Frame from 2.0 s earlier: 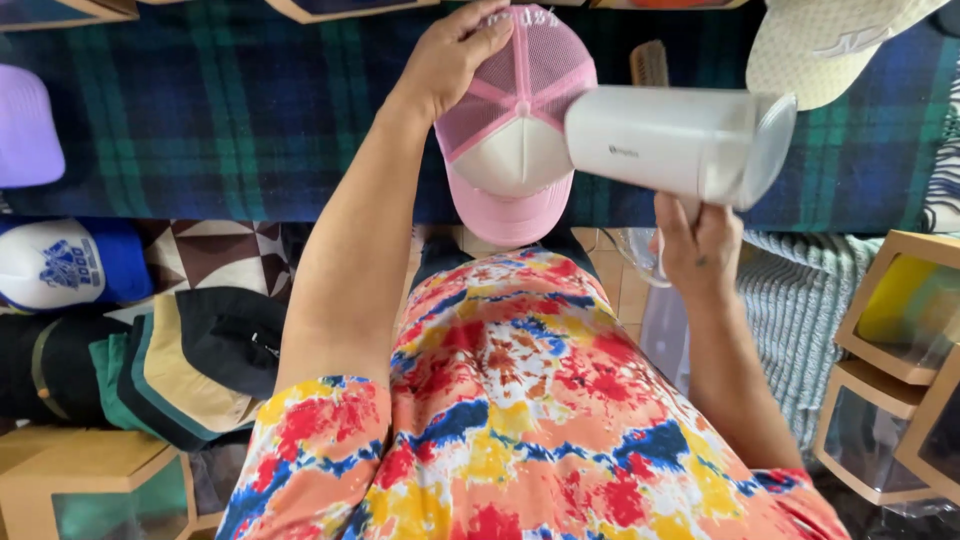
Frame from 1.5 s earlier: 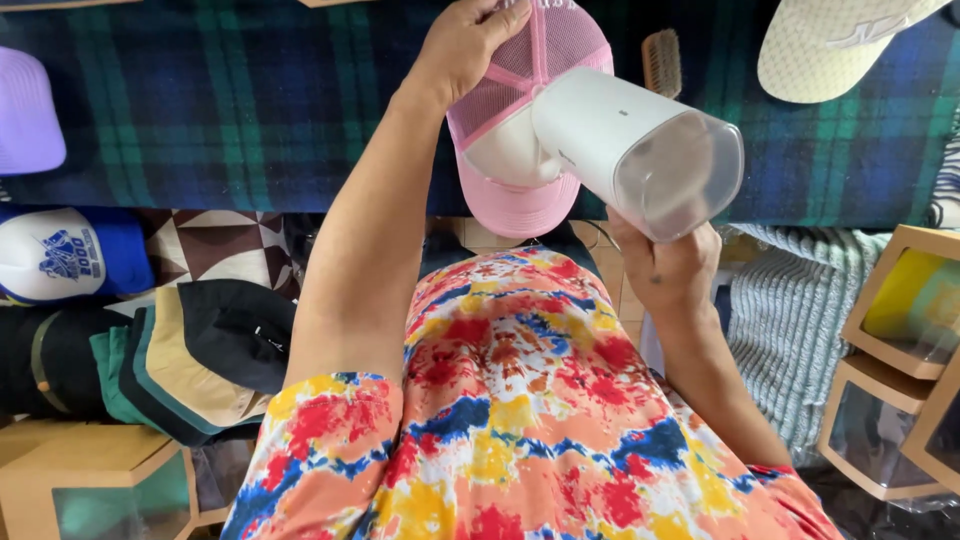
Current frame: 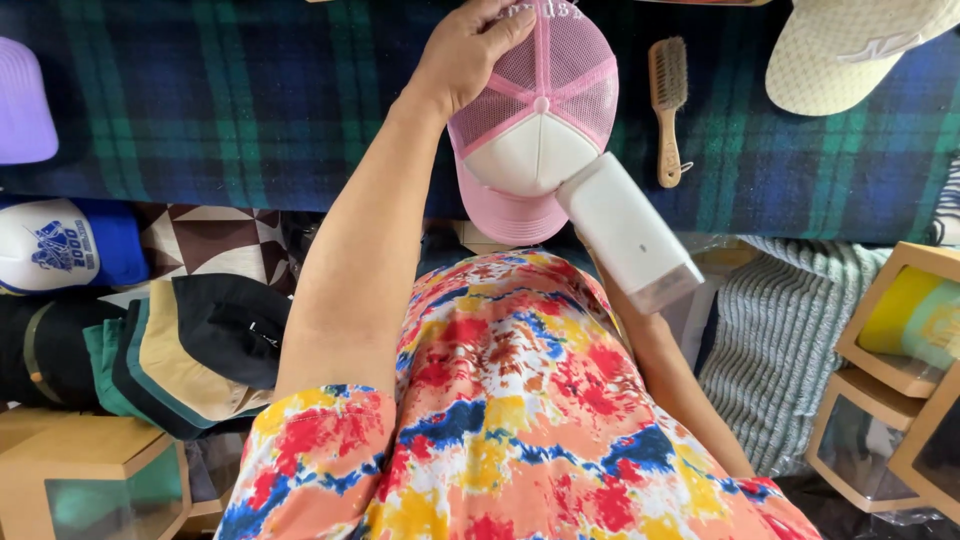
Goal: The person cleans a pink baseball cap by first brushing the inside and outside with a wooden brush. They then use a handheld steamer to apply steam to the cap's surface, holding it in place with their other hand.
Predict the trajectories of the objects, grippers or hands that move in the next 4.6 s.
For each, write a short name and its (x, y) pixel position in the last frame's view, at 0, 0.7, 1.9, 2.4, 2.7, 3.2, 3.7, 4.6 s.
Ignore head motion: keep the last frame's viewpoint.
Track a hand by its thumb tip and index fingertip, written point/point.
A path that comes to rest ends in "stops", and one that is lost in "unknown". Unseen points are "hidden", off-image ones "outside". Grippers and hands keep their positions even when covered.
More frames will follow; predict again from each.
white handheld garment steamer: (627, 233) (625, 156) (430, 129) (504, 209) (563, 179) (448, 246) (450, 243) (498, 202)
left hand: (528, 15)/(537, 3) (526, 15)/outside (481, 263)/(436, 138) (464, 258)/(445, 222) (510, 216)/(484, 184) (428, 256)/(421, 252) (438, 255)/(428, 232) (479, 258)/(452, 224)
right hand: (564, 233)/(614, 173) (618, 226)/(652, 195) (463, 258)/(474, 223) (510, 25)/outside (508, 18)/outside (515, 18)/(529, 17) (517, 23)/(541, 31) (509, 23)/outside

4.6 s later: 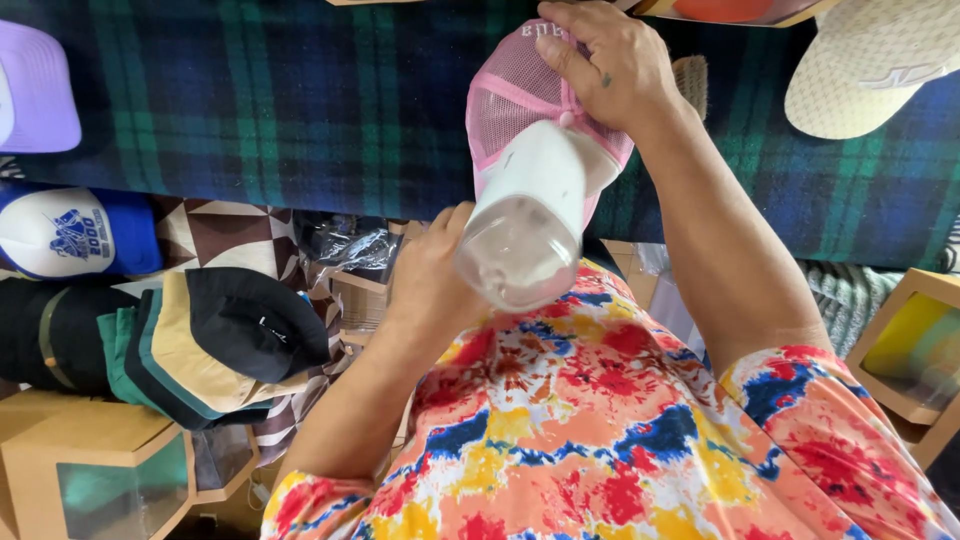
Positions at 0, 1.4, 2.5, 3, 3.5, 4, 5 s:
white handheld garment steamer: (523, 214) (457, 251) (625, 198) (620, 203) (697, 228) (593, 267) (622, 262)
left hand: (501, 268)/(477, 234) (481, 283)/(459, 247) (598, 29)/(590, 11) (598, 24)/(588, 7) unknown
right hand: (546, 39)/(543, 5) (552, 33)/(549, 14) (643, 259)/(652, 257) (661, 276)/(659, 237) (672, 277)/(677, 242) (620, 305)/(633, 281) (655, 282)/(657, 252)

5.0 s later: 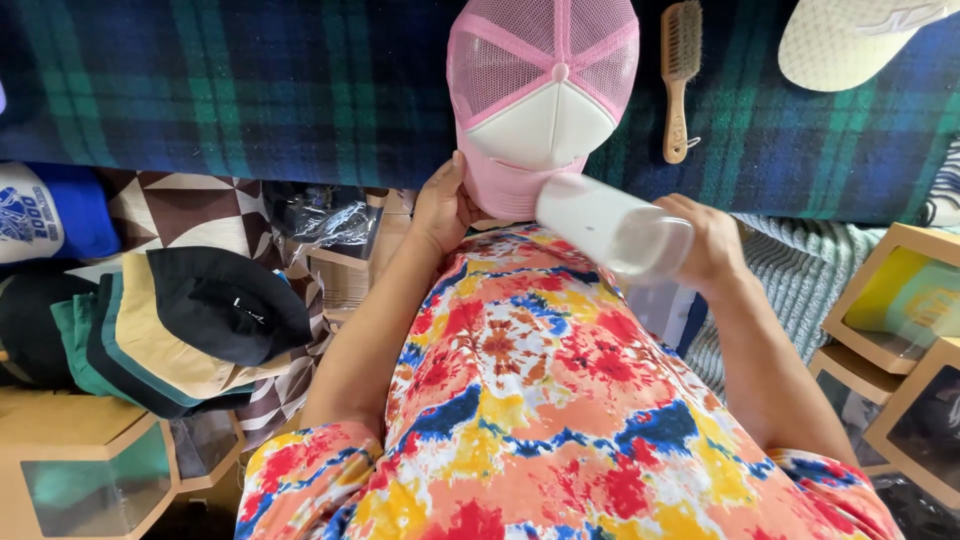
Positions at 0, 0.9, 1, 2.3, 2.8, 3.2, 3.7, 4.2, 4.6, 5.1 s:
white handheld garment steamer: (612, 226) (447, 206) (424, 191) (652, 197) (458, 199) (517, 226) (663, 215) (685, 138) outside outside
left hand: (460, 151)/(478, 161) (455, 156)/(480, 167) (453, 155)/(477, 167) (462, 161)/(475, 166) (430, 154)/(481, 162) (463, 155)/(480, 156) (465, 161)/(470, 170) (460, 157)/(460, 162) (572, 112)/(561, 77) (564, 114)/(553, 95)
right hand: (646, 246)/(648, 215) (493, 246)/(511, 214) (474, 234)/(492, 200) (670, 236)/(680, 196) (503, 247)/(515, 205) (569, 262)/(571, 223) (627, 257)/(638, 222) (658, 195)/(682, 177) (679, 87)/(725, 39) outside

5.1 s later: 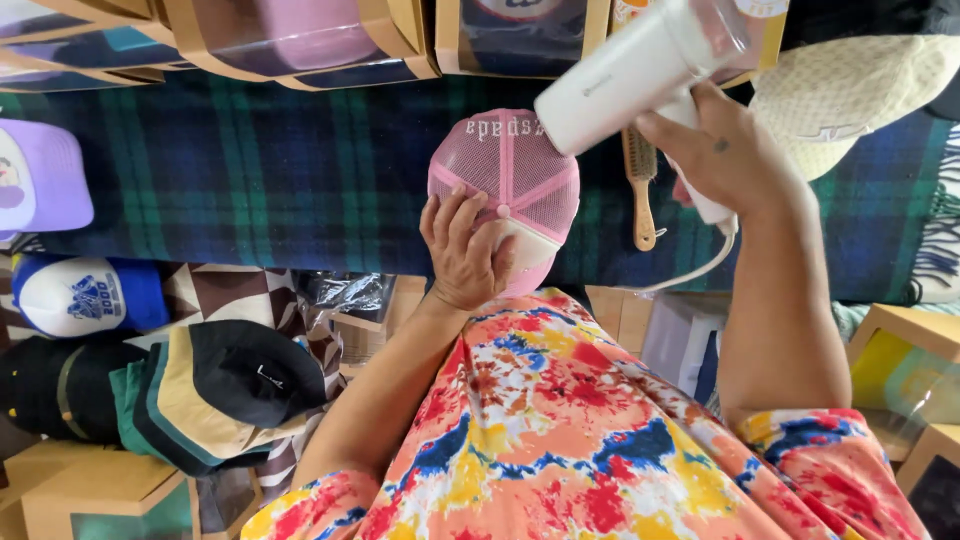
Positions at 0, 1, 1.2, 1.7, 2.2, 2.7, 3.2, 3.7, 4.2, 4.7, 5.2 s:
white handheld garment steamer: (642, 72) (593, 129) (630, 75) (642, 223) (633, 213) (653, 245) (644, 134) (711, 200) (422, 138) (600, 128) (533, 130)
left hand: (512, 238)/(502, 224) (509, 246)/(499, 227) (511, 238)/(502, 223) (510, 246)/(499, 225) (510, 246)/(500, 223) (509, 244)/(499, 223) (505, 245)/(496, 223) (574, 307)/(558, 249) (419, 210)/(400, 164) (531, 181)/(512, 143) (495, 184)/(456, 144)
right hand: (642, 122)/(661, 111) (597, 192)/(646, 176) (634, 120)/(656, 101) (634, 251)/(623, 251) (612, 256)/(646, 233) (631, 275)/(625, 279) (650, 174)/(649, 173) (614, 275)/(633, 259) (479, 267)/(477, 254) stops

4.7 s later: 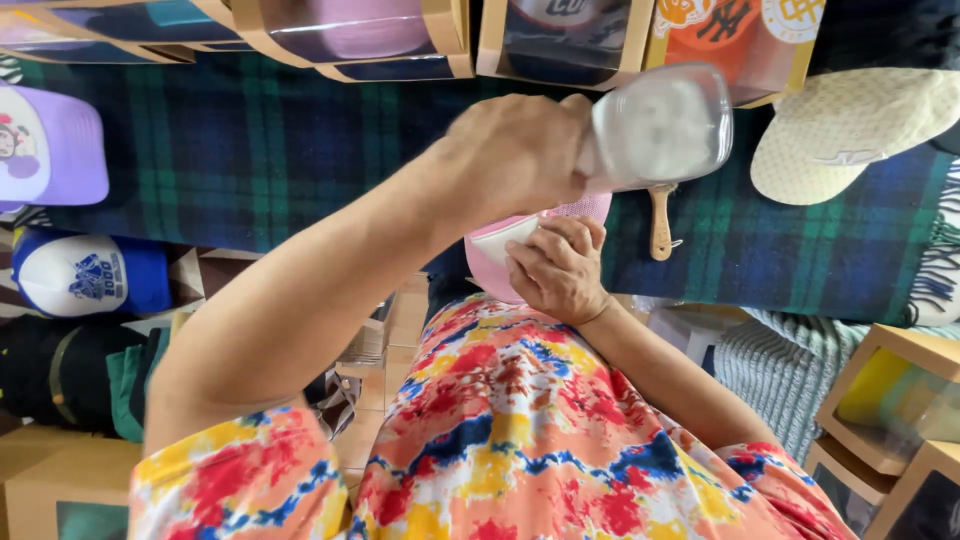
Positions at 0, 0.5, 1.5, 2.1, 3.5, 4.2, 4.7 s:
white handheld garment steamer: (653, 131) (587, 129) (518, 146) (400, 201) (409, 127) (495, 148) (621, 115)
left hand: (580, 178)/(562, 140) (545, 178)/(507, 138) (485, 197)/(452, 167) (418, 228)/(407, 224) (400, 170)/(396, 158) (484, 213)/(441, 180) (576, 167)/(528, 140)
right hand: (508, 258)/(509, 251) (511, 256)/(509, 251) (519, 254)/(519, 250) (537, 208)/(558, 157) (555, 202)/(575, 165) (595, 201)/(598, 174) (591, 205)/(603, 173)

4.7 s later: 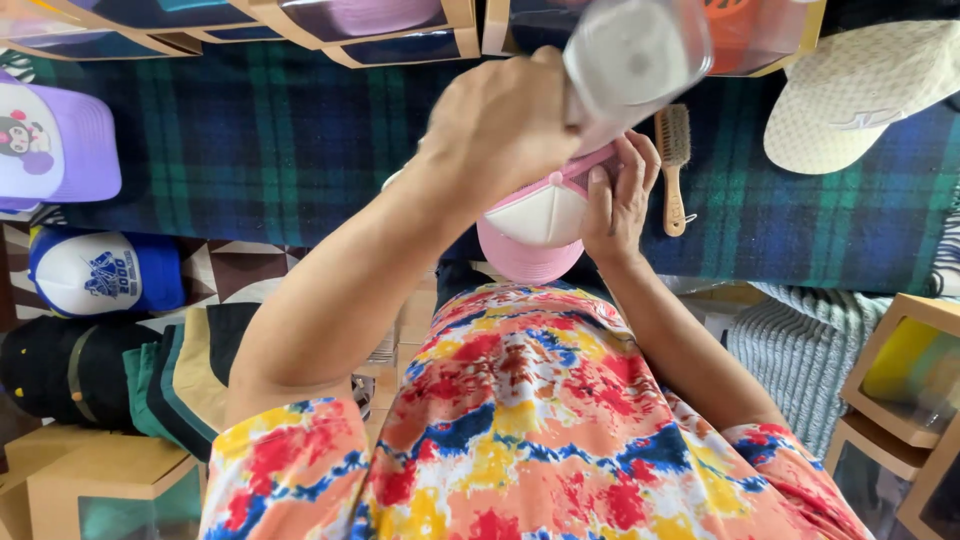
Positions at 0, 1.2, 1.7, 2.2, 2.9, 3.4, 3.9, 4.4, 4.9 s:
white handheld garment steamer: (633, 66) (402, 169) (406, 143) (621, 163) (573, 65) (692, 91) (713, 162) (652, 136) (690, 215)
left hand: (589, 124)/(537, 100) (411, 206)/(406, 212) (408, 186)/(405, 194) (544, 275)/(558, 217) (561, 200)/(546, 191) (563, 204)/(543, 193) (565, 207)/(544, 192) (556, 213)/(547, 192) (497, 228)/(467, 188)
right hand: (603, 173)/(614, 139) (599, 175)/(621, 141) (600, 173)/(621, 140) (638, 233)/(657, 207) (597, 132)/(632, 97) (702, 114)/(703, 140) (718, 205)/(700, 206) (643, 208)/(679, 185) (678, 249)/(668, 247)

